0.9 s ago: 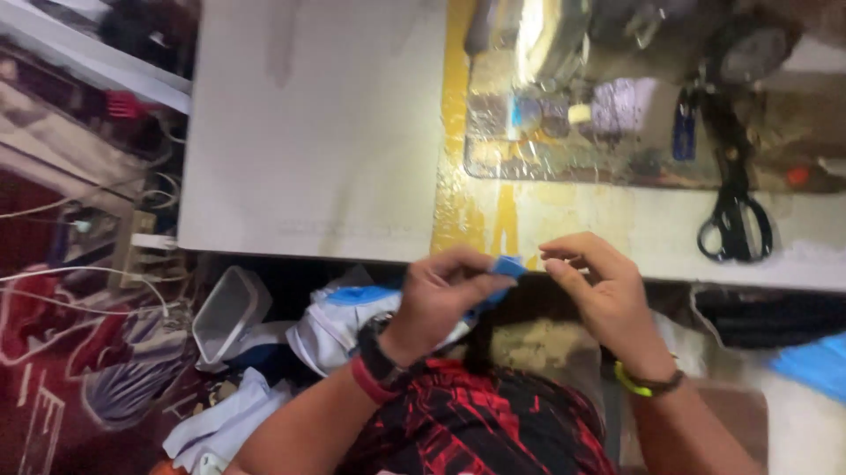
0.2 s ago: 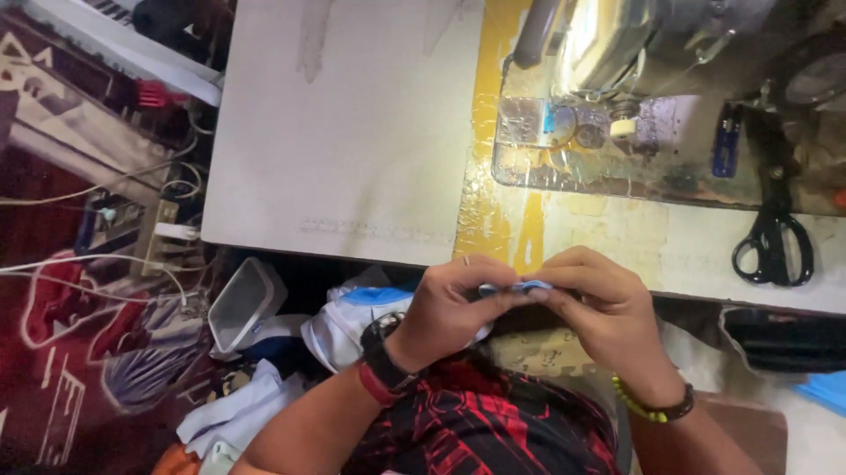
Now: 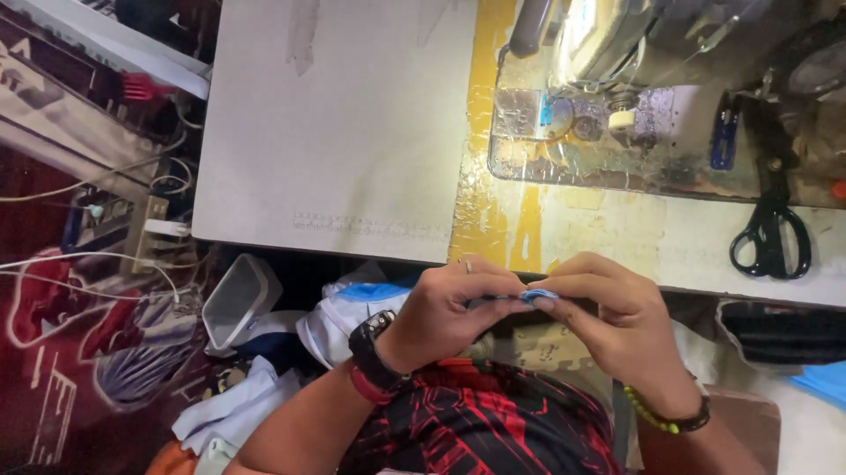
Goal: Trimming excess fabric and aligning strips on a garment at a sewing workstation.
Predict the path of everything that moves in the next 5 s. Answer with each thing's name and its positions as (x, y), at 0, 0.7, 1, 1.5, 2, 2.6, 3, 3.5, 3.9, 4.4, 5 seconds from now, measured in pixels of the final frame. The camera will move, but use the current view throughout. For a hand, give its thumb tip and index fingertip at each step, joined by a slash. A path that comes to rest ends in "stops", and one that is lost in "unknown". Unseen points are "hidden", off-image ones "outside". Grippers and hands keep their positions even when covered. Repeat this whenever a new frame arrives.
white garment with blue trim strip: (354, 317) (357, 313) (357, 315) (362, 311) (365, 309) (374, 304) (380, 307) (378, 307) (379, 304) (365, 304) (432, 296)
left hand: (524, 307)/(528, 292) (531, 314)/(532, 292) (527, 301)/(529, 292) (518, 286)/(521, 275) (512, 284)/(519, 276) (518, 291)/(526, 280) (526, 310)/(531, 302) (529, 317)/(536, 304) (530, 315)/(539, 305) (523, 218)/(517, 209) (528, 142)/(537, 130)
right hand: (538, 304)/(530, 290) (551, 304)/(547, 293) (557, 298)/(551, 291) (566, 304)/(588, 292) (555, 299)/(556, 289) (558, 316)/(557, 306) (538, 331)/(536, 289) (545, 326)/(541, 299) (549, 310)/(547, 303) (564, 196)/(564, 207) (563, 126)/(570, 146)

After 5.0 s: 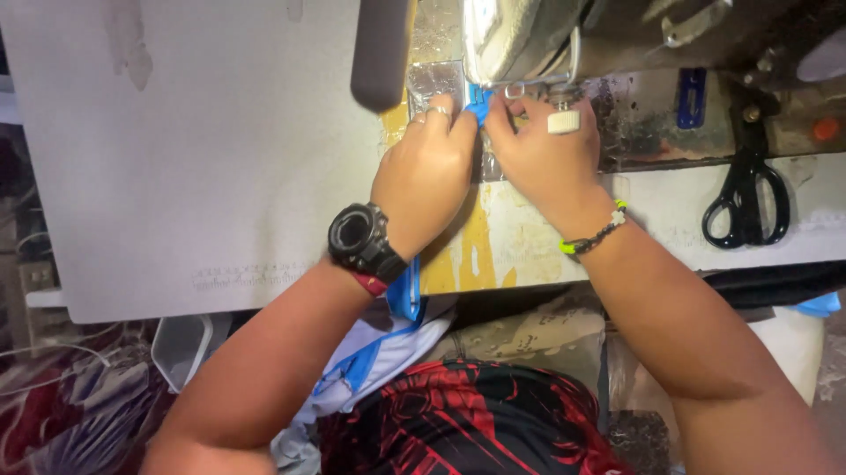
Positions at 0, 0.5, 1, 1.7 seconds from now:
left hand: (457, 137)/(465, 120) (462, 136)/(467, 113) (461, 138)/(468, 116) (480, 151)/(470, 122)
right hand: (498, 105)/(509, 129) (492, 110)/(514, 132) (485, 119)/(508, 128) (489, 92)/(504, 113)

